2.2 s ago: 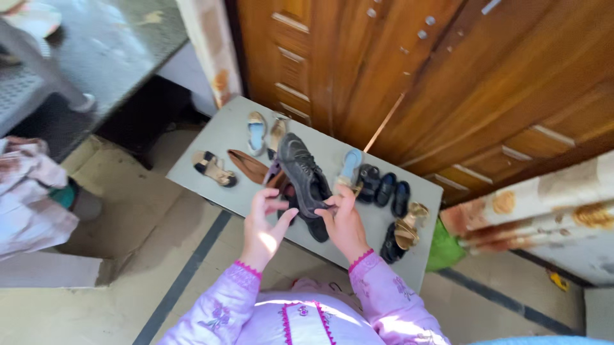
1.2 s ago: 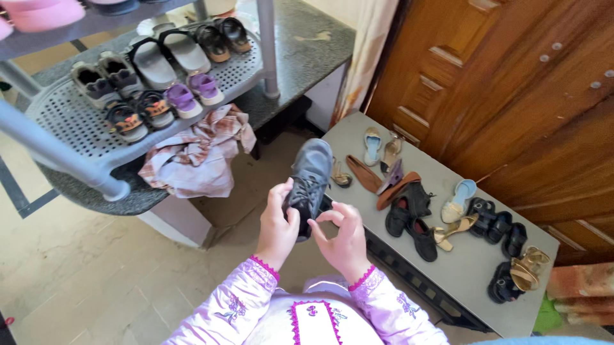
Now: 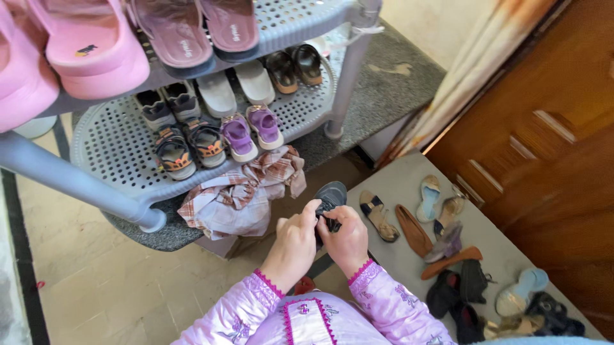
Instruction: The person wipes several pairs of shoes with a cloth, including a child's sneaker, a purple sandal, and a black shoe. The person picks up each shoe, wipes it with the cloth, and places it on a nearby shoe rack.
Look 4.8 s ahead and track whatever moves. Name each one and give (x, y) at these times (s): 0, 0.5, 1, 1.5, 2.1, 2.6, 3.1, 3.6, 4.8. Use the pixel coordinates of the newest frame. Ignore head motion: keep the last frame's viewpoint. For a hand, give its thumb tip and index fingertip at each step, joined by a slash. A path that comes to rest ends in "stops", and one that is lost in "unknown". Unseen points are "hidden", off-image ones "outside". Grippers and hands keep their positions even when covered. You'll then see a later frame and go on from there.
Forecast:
black lace-up sneaker: (328, 204) (305, 187) (257, 166) (201, 172) (214, 169) (249, 164) (267, 169) (269, 159) (252, 166)
brown and white plaid cloth: (242, 195) (242, 195) (242, 195) (278, 191) (285, 184) (313, 189) (333, 186) (332, 208) (307, 212)
left hand: (312, 226)/(316, 202) (291, 201)/(276, 183) (245, 182)/(225, 173) (185, 186)/(172, 172) (178, 171)/(174, 170) (227, 174)/(227, 159) (259, 187)/(251, 153) (253, 178)/(235, 147) (265, 208)/(270, 189)
right hand: (319, 218)/(335, 213) (294, 208)/(301, 200) (280, 184)/(296, 179) (280, 170)/(306, 150) (283, 173)/(298, 150) (319, 172)/(356, 155) (282, 186)/(276, 171) (321, 188)/(334, 183) (291, 200)/(292, 167)

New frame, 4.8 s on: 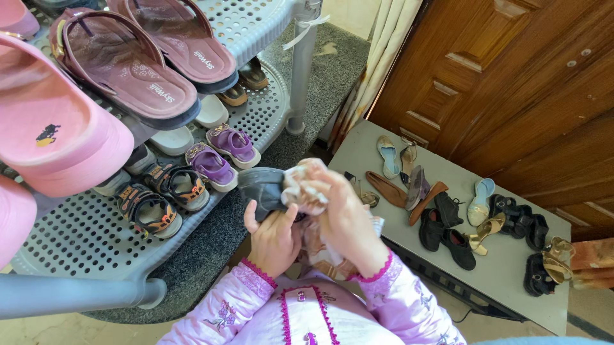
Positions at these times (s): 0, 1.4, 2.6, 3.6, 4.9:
black lace-up sneaker: (264, 190) (277, 190) (332, 155) (321, 166) (281, 151)
brown and white plaid cloth: (319, 211) (336, 191) (368, 169) (386, 177) (305, 206)
left hand: (294, 225)/(295, 205) (293, 203)/(253, 169) (315, 175)/(294, 162) (326, 191)/(302, 175) (258, 174)/(252, 162)
right hand: (328, 207)/(323, 175) (327, 203)/(322, 181) (373, 165)/(398, 143) (390, 168)/(406, 143) (306, 210)/(306, 191)

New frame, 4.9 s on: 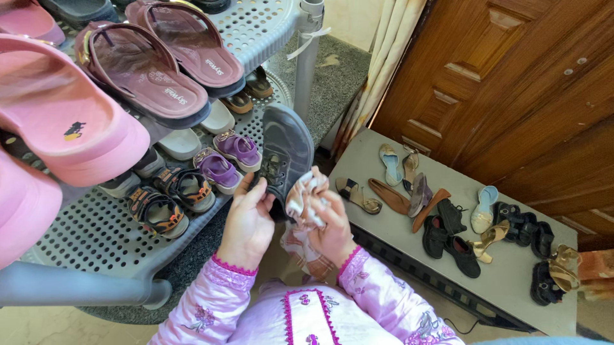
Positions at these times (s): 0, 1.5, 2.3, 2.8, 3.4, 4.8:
black lace-up sneaker: (284, 158) (310, 155) (294, 172) (304, 176) (311, 195) (279, 183)
brown and white plaid cloth: (307, 213) (314, 196) (331, 199) (339, 202) (344, 202) (333, 202)
left hand: (261, 181)/(255, 170) (299, 188)/(273, 168) (315, 218)/(338, 208) (315, 225)/(348, 232) (321, 226)/(368, 244) (275, 198)/(237, 173)
right hand: (308, 216)/(308, 197) (318, 201)/(320, 189) (343, 197)/(355, 172) (337, 195)/(352, 179) (358, 197)/(343, 175) (347, 193)/(342, 171)

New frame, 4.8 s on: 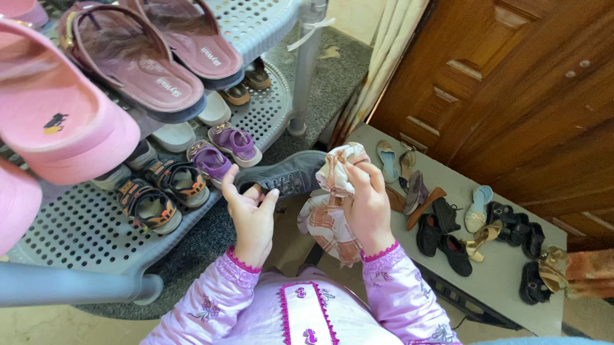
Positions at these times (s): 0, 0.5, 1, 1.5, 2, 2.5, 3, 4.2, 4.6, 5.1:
black lace-up sneaker: (281, 177) (225, 177) (186, 185) (183, 190) (184, 190) (190, 187) (224, 199) outside outside (25, 228)
brown and white plaid cloth: (336, 199) (283, 189) (253, 193) (252, 202) (256, 206) (261, 217) stops
left hand: (276, 193)/(238, 166) (209, 199)/(164, 190) (164, 215)/(122, 208) (153, 221)/(113, 207) (157, 224)/(115, 213) (168, 223)/(133, 214) (192, 247)/(170, 219) outside outside (14, 238)/outside
right hand: (351, 190)/(347, 168) (300, 173)/(298, 160) (262, 187)/(264, 180) (237, 227)/(246, 198) (230, 216)/(233, 191) (245, 229)/(237, 209) (239, 210)/(252, 173) outside/(111, 336) outside/(22, 308) outside

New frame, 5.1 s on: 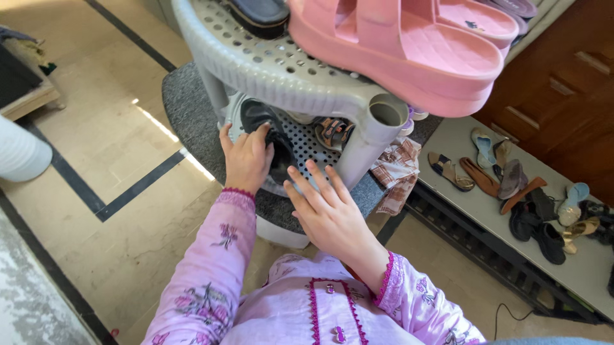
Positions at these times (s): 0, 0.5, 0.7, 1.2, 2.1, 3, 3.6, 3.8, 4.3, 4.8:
black lace-up sneaker: (269, 139) (284, 142) (291, 142) (288, 142) (278, 132) stops
left hand: (269, 143)/(266, 124) (270, 130)/(266, 121) (279, 114)/(270, 96) (273, 119)/(271, 102) (279, 151)/(258, 136) (606, 273)/outside outside outside outside outside
right hand: (296, 212)/(288, 182) (305, 199)/(295, 180) (307, 200)/(296, 180) (306, 200)/(297, 181) (335, 221)/(325, 198) (602, 296)/outside outside outside outside (583, 230)/(599, 218)

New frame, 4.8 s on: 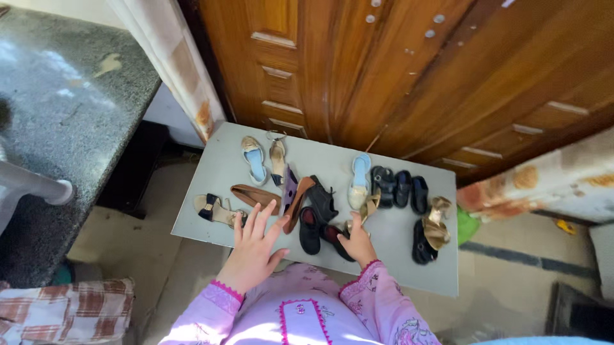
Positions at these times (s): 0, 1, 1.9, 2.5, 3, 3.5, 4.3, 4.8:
black lace-up sneaker: (320, 199) (323, 205) (276, 218) (205, 282) outside outside outside outside
left hand: (286, 251)/(286, 217) (264, 238)/(257, 214) (247, 290)/(250, 254) (241, 331)/(247, 329) outside outside outside outside
right hand: (339, 235)/(353, 211) (334, 214)/(340, 194) (312, 244)/(316, 217) (267, 322)/(273, 309) outside outside outside outside

